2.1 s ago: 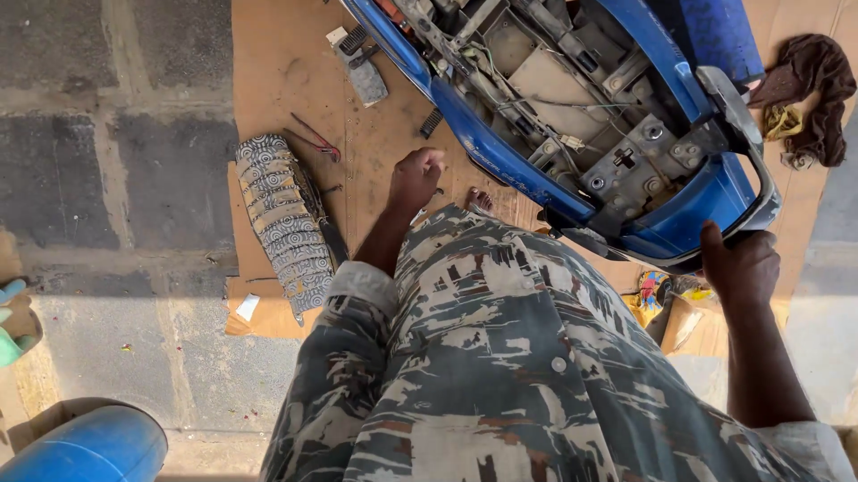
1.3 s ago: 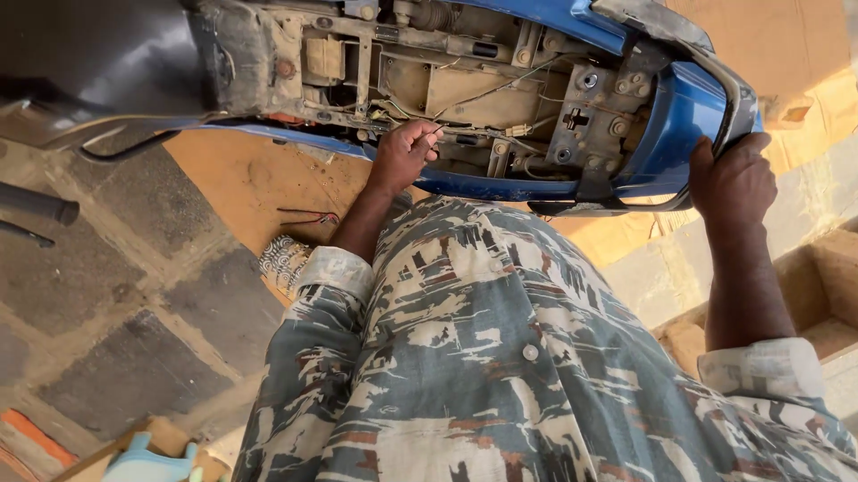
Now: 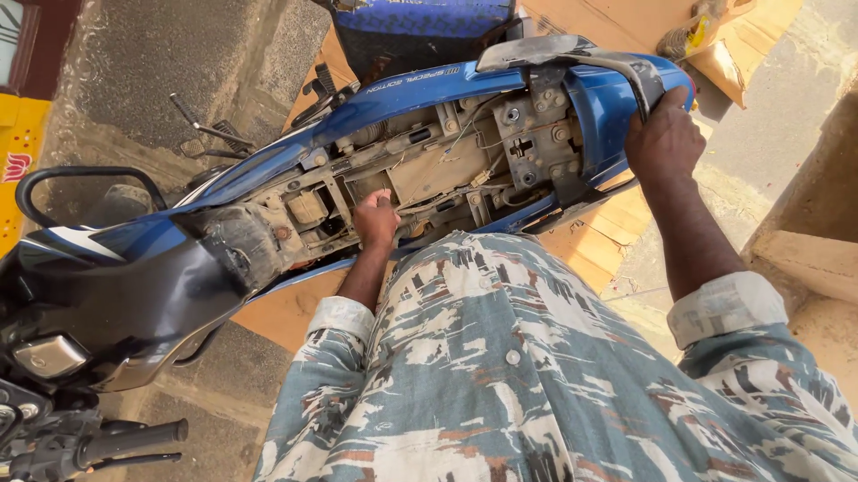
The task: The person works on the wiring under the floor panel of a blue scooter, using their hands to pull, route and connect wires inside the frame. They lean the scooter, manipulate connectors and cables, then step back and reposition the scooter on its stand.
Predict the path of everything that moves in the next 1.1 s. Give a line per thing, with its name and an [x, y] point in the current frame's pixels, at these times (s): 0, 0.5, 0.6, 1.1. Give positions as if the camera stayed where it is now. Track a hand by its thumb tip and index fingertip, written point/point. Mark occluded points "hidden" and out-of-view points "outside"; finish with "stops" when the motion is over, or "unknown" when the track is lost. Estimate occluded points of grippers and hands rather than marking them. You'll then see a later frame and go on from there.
left hand: [387, 192]/[388, 191] [386, 195]/[373, 192] [386, 195]/[377, 197] [405, 208]/[395, 206]

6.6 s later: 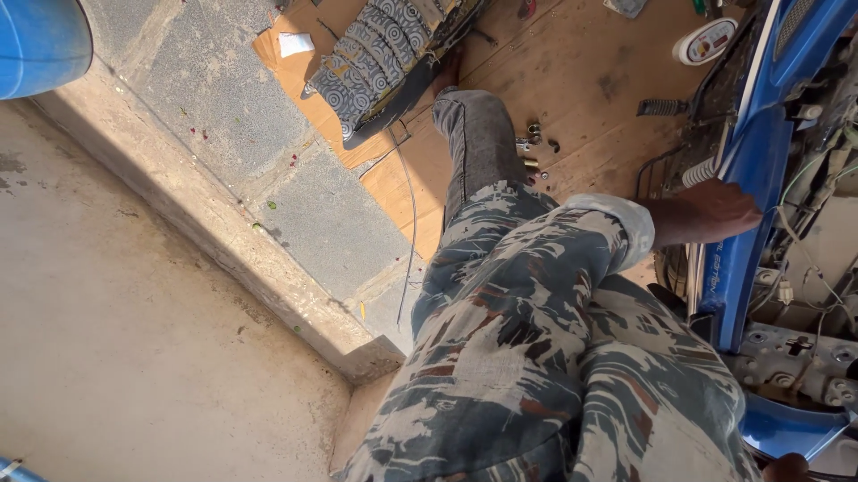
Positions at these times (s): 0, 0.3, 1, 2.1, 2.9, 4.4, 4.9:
blue and black motorcycle: [824, 167] [831, 161] [818, 157] [776, 205] [756, 220] [848, 266] [837, 293]
left hand: [732, 222]/[733, 215] [726, 219]/[722, 210] [697, 225]/[698, 218] [709, 245]/[708, 244] [680, 257]/[670, 253] [765, 213]/[749, 207] [753, 211]/[744, 206]

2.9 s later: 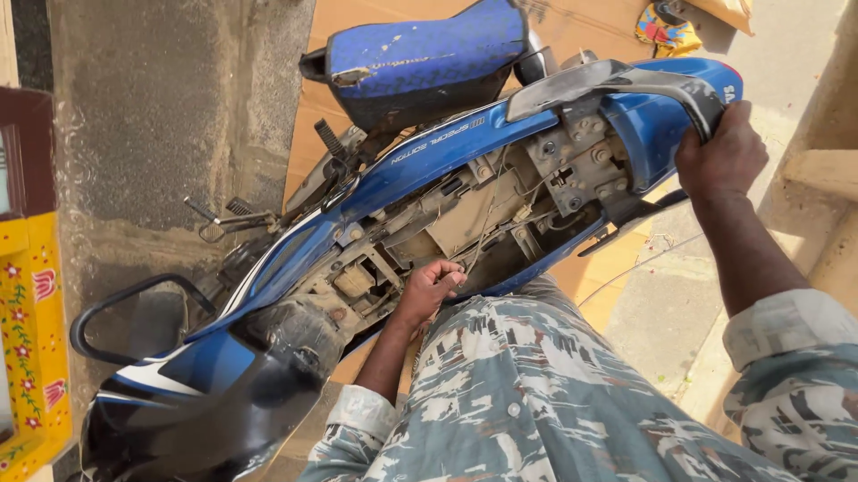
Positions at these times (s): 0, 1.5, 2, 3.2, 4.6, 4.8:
blue and black motorcycle: [405, 249] [396, 219] [418, 214] [420, 214] [390, 212] [376, 214]
left hand: [459, 275]/[461, 272] [400, 226]/[402, 232] [403, 234]/[404, 237] [434, 233]/[432, 238] [467, 234]/[443, 222] [475, 234]/[444, 220]
right hand: [698, 132]/[722, 124] [632, 90]/[658, 83] [655, 86]/[681, 59] [689, 282]/[689, 288] [625, 125]/[666, 77] [620, 127]/[658, 84]

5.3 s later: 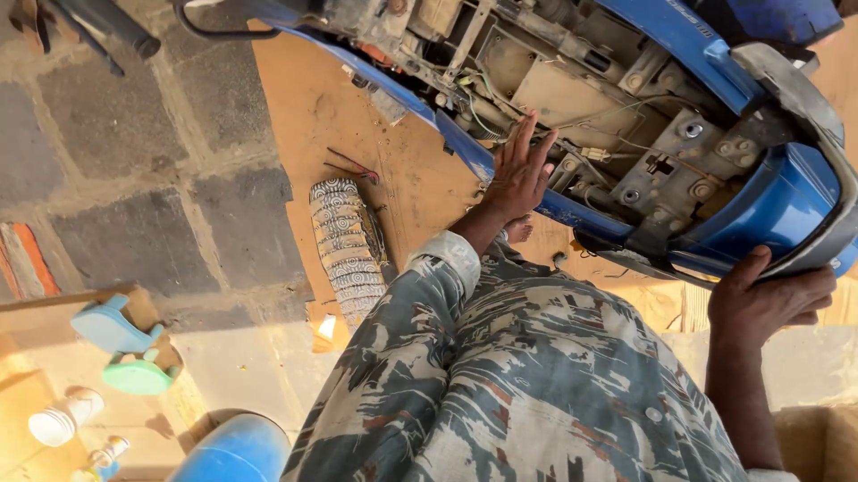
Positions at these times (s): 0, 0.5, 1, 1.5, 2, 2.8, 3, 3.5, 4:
blue and black motorcycle: [503, 60] [475, 43] [485, 32] [419, 97] [351, 80] [540, 108] [473, 170] [409, 213] [396, 276]
left hand: [547, 164]/[554, 130] [548, 148]/[549, 113] [546, 174]/[542, 147] [567, 155]/[564, 142] [611, 170]/[593, 157] [803, 293]/[783, 318] [707, 303]/[701, 329] [631, 298]/[651, 317] [498, 292]/[520, 294]
right hand: [750, 259]/[811, 260] [726, 182]/[790, 198] [713, 126]/[775, 108] [598, 174]/[639, 170] [848, 330]/[837, 334] outside outside outside outside

